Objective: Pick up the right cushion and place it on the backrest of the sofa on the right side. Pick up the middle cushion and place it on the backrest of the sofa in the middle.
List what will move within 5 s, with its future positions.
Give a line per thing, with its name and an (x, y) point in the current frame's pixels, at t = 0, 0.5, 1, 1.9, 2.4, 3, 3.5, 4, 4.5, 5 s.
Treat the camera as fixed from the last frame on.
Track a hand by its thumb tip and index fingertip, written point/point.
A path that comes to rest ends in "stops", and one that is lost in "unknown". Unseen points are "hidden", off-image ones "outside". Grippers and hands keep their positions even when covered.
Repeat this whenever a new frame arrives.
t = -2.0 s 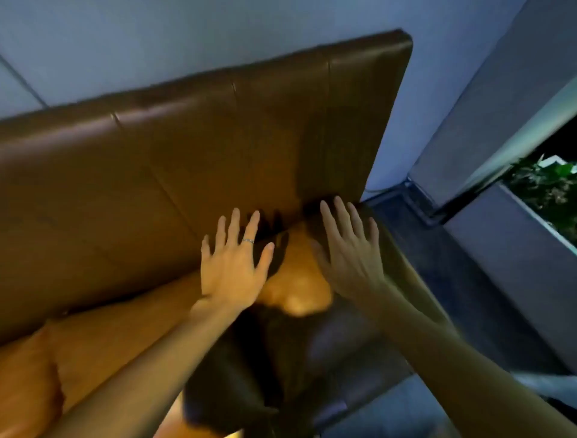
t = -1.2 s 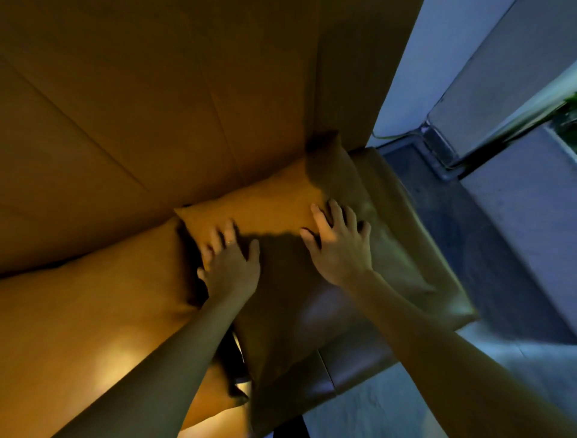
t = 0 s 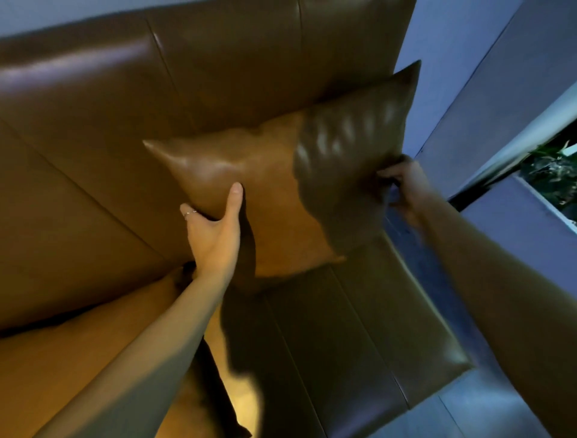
brown leather cushion: (299, 188) (298, 193) (307, 189) (329, 191) stops
brown leather cushion: (90, 375) (90, 375) (90, 375) (90, 375) (90, 375) (110, 413) (95, 318) (96, 277) (98, 273) (102, 273)
left hand: (232, 188)/(179, 205) (244, 180)/(196, 189) (257, 176)/(209, 187) (134, 191)/(117, 172) outside outside outside outside outside outside
right hand: (375, 173)/(374, 161) (368, 130)/(378, 138) (378, 131)/(390, 135) (250, 170)/(279, 139) (64, 343)/(99, 295) (127, 359)/(180, 335) (125, 306)/(167, 268) (106, 252)/(176, 223) (103, 255)/(172, 226) (97, 254)/(163, 225)

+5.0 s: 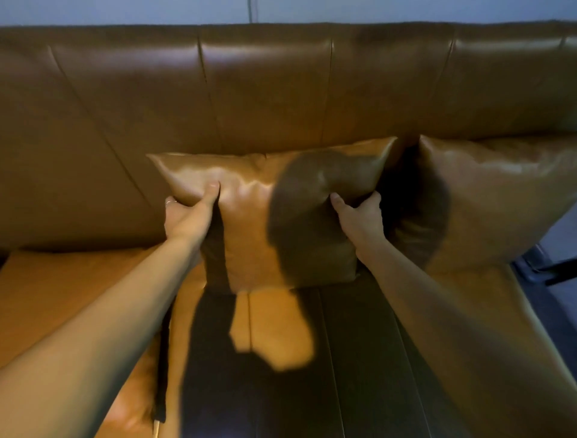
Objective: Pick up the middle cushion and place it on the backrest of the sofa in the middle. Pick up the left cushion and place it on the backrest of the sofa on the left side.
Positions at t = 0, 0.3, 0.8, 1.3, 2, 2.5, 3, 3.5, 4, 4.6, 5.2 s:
brown leather cushion: (278, 217) (285, 219) (292, 216) stops
brown leather cushion: (68, 325) (68, 325) (68, 325) (141, 319) (127, 308) (115, 232) (114, 236) (113, 235) (106, 238) stops
left hand: (212, 172)/(176, 191) (170, 180)/(141, 171) outside (4, 294)/outside outside outside outside outside outside outside outside
right hand: (333, 192)/(369, 188) (266, 186)/(309, 152) (56, 279)/(91, 226) (100, 291)/(123, 287) (90, 300)/(137, 280) (77, 243)/(140, 209) (82, 219)/(144, 206) (81, 216)/(155, 209) outside/(28, 233) outside outside

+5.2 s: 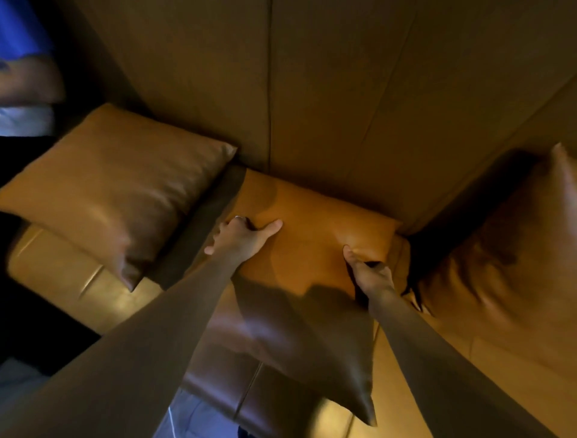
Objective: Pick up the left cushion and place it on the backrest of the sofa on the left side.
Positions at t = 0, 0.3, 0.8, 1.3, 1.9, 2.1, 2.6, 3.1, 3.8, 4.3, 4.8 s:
brown leather cushion: (298, 275) (296, 278) (335, 221) (342, 184) (343, 182) (345, 182) (350, 186) stops
brown leather cushion: (117, 185) (117, 185) (117, 185) (117, 185) (117, 185) (117, 185) (117, 185) (117, 185) (135, 188) (145, 190) (150, 106)
left hand: (281, 218)/(247, 221) (283, 231)/(233, 219) (288, 152)/(240, 161) (311, 114)/(259, 133) (318, 117)/(261, 132) (295, 119)/(256, 135) (106, 106)/(110, 119) outside (94, 138)/(70, 133) (97, 128)/(77, 130) (62, 47)/(63, 75)
right hand: (343, 242)/(363, 263) (346, 257)/(380, 272) (392, 255)/(423, 239) (414, 184)/(457, 183) (405, 175)/(448, 183) (410, 174)/(453, 187) (278, 158)/(326, 125) (39, 169)/(75, 116) (161, 153)/(199, 162) (161, 160)/(216, 172) (157, 117)/(215, 107)

